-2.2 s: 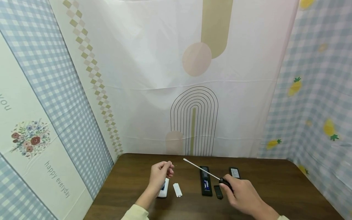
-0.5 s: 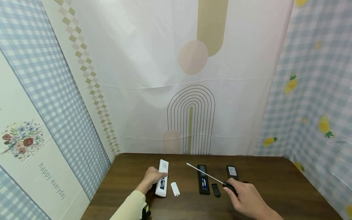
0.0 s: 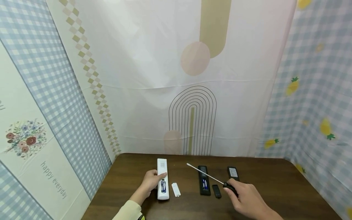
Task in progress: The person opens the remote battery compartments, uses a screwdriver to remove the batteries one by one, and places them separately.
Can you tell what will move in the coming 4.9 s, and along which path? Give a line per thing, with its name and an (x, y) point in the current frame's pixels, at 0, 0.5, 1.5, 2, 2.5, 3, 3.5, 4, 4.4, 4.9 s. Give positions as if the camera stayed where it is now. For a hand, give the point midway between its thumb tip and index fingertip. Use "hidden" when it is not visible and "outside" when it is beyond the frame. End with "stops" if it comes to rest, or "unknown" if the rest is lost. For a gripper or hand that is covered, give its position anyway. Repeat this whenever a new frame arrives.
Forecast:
black-handled screwdriver: (216, 180) (214, 182) (192, 190) (191, 192) (187, 192) (186, 186) (185, 188) (184, 187) stops
white remote control: (163, 179) (165, 178) (164, 172) (164, 173) (164, 174) (161, 172) (163, 172) (163, 173) (161, 172) (160, 171)
blue battery: (164, 186) (166, 185) (168, 179) (168, 181) (167, 182) (165, 179) (166, 179) (165, 180) (164, 179) (163, 177)
blue battery: (162, 186) (164, 185) (166, 180) (166, 181) (165, 183) (163, 179) (164, 180) (163, 180) (163, 179) (162, 177)
left hand: (166, 174) (168, 173) (166, 169) (167, 170) (167, 172) (165, 169) (166, 170) (165, 170) (163, 169) (162, 168)
right hand: (226, 189) (224, 191) (201, 196) (199, 198) (195, 197) (194, 190) (195, 192) (192, 192) stops

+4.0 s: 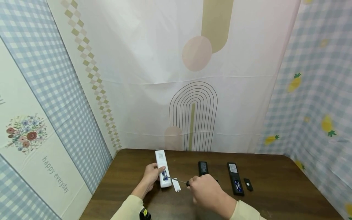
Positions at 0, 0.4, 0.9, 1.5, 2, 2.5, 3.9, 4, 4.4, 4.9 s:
blue battery: (166, 175) (165, 174) (164, 173) (161, 173) (160, 176) (175, 188) stops
left hand: (166, 166) (164, 165) (163, 164) (160, 162) (161, 160) (162, 159) (164, 165) (164, 165) (164, 164) (163, 162)

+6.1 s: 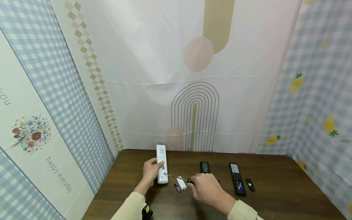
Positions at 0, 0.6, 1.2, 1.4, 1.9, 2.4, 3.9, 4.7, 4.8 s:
black-handled screwdriver: (184, 180) (189, 176) (209, 172) (212, 171) (215, 172) (216, 173) (233, 175) stops
white remote control: (162, 164) (161, 165) (158, 176) (159, 179) stops
black remote control: (205, 170) (205, 170) (205, 170) (205, 170) (205, 170) (205, 170) (209, 177) stops
left hand: (163, 160) (162, 162) (159, 172) (161, 176) (159, 181) (159, 181) (207, 174) stops
right hand: (192, 185) (197, 182) (217, 180) (219, 179) (223, 181) (225, 181) (240, 185) stops

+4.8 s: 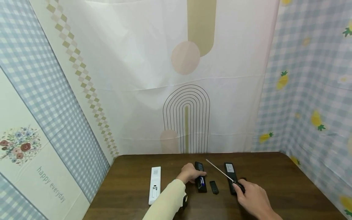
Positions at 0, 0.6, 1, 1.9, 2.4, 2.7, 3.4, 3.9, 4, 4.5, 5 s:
black-handled screwdriver: (227, 175) (227, 182) (223, 184) (216, 186) (215, 185) (216, 184) (216, 183) (215, 183) (215, 183) (217, 184) (218, 184)
black remote control: (201, 177) (194, 168) (191, 163) (193, 166) (191, 167) (190, 168) (191, 168) (191, 168) (190, 167) (191, 165) (193, 164)
blue battery: (203, 181) (197, 172) (194, 168) (195, 173) (194, 172) (193, 173) (194, 172) (193, 172) (194, 172) (196, 171) (205, 184)
blue battery: (201, 181) (195, 173) (192, 168) (193, 174) (191, 173) (191, 174) (192, 172) (192, 172) (192, 172) (194, 170) (196, 169)
left hand: (202, 172) (196, 162) (194, 157) (196, 162) (194, 162) (193, 162) (193, 162) (192, 162) (192, 161) (194, 160) (195, 159)
right hand: (235, 184) (235, 190) (232, 193) (225, 193) (222, 192) (222, 190) (222, 188) (221, 188) (221, 188) (222, 189) (224, 189)

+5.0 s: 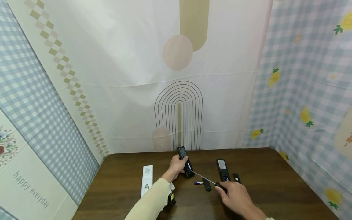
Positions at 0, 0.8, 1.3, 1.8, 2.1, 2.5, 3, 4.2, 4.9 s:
blue battery: (189, 167) (189, 169) (187, 169) (187, 170) (187, 170) (185, 170) (186, 172) (192, 182) (196, 190)

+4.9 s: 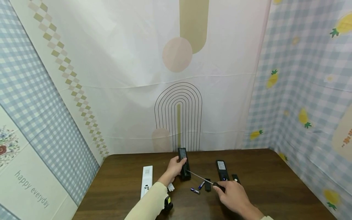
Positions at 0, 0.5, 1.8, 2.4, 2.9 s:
black-handled screwdriver: (208, 182) (208, 181) (218, 176) (217, 175) (225, 174)
black remote control: (184, 164) (184, 165) (185, 174) stops
left hand: (187, 158) (187, 159) (186, 170) stops
right hand: (214, 186) (213, 187) (226, 181) (225, 180) (233, 181)

